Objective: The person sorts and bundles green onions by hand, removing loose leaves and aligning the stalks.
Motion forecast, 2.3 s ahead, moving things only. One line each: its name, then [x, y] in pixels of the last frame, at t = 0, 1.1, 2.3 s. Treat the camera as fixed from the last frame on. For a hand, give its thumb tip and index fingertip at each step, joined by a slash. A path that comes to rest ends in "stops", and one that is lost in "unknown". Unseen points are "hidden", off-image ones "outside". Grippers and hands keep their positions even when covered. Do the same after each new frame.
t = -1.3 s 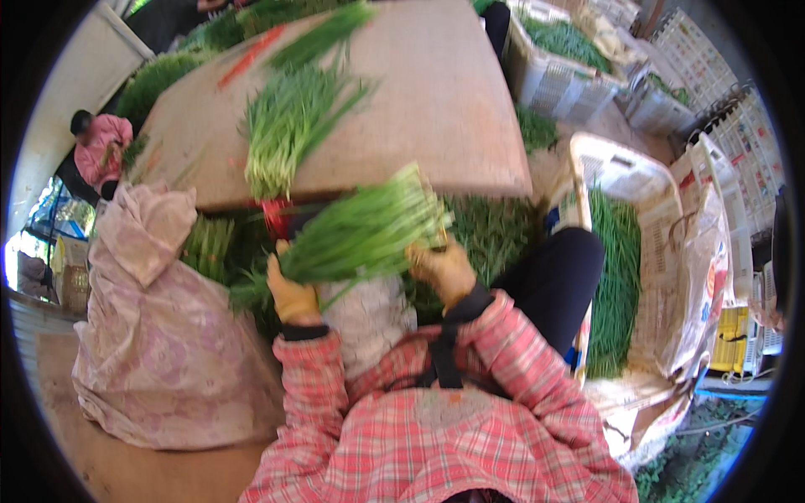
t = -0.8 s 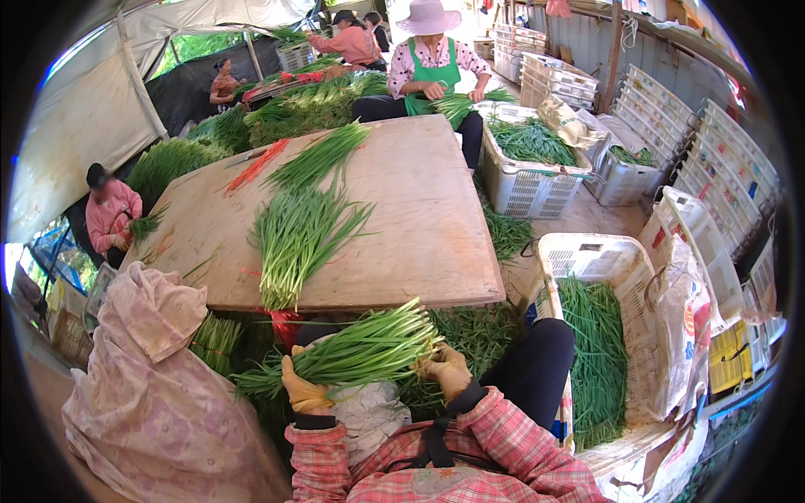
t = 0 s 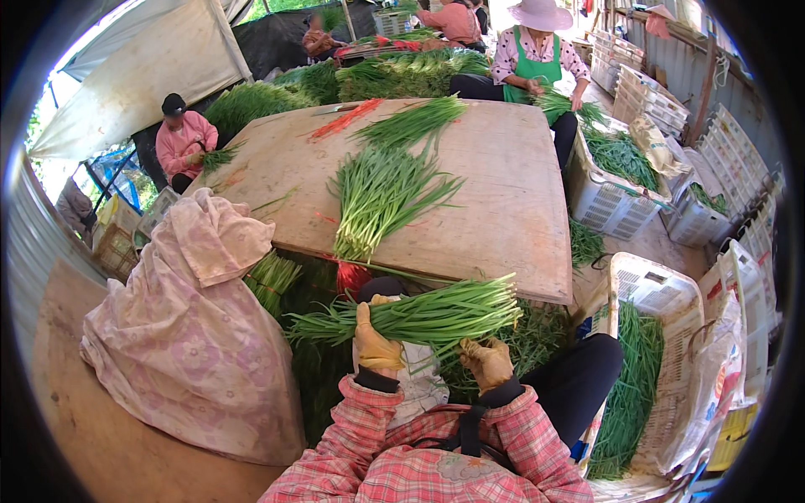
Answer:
bunch of green onions: [421, 317] [404, 319] [399, 319]
left hand: [357, 306]/[373, 297] [330, 311]/[344, 298] [335, 316]/[342, 306]
right hand: [471, 340]/[468, 336] [511, 324]/[514, 318] [523, 333]/[516, 334]

